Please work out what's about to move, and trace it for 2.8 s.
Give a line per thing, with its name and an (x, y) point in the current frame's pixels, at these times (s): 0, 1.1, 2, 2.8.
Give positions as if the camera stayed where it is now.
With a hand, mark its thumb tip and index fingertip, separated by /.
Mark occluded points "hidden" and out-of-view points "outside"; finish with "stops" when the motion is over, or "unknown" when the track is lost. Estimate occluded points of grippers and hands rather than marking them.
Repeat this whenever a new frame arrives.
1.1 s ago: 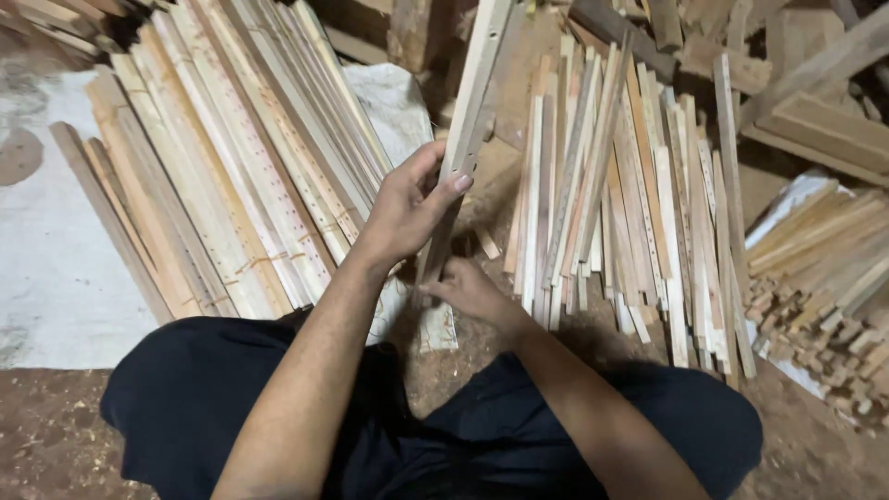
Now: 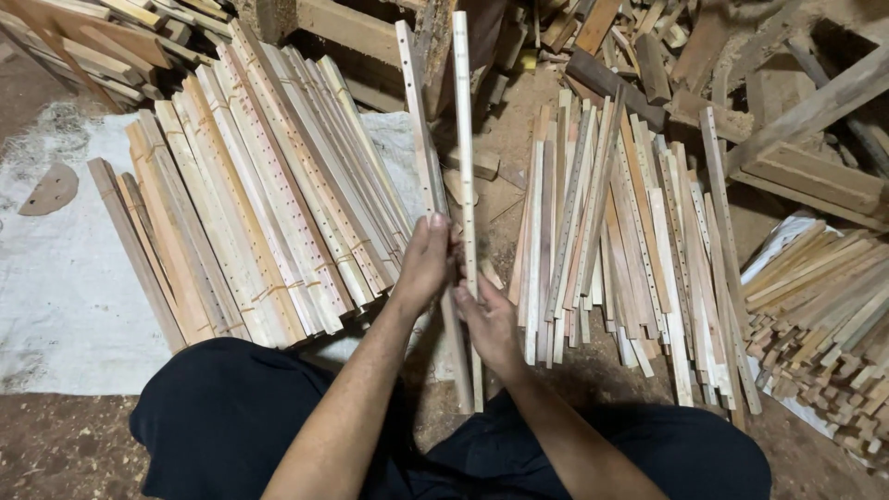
drilled wooden stick: (435, 215) (431, 181) (416, 220) (441, 230)
drilled wooden stick: (468, 208) (446, 181) (432, 217) (457, 226)
left hand: (444, 215)/(460, 228) (444, 199)/(455, 196) (413, 214)/(425, 200) (467, 236)/(441, 160)
right hand: (452, 289)/(460, 266) (421, 315)/(424, 301) (434, 351)/(439, 345) (480, 229)/(478, 228)

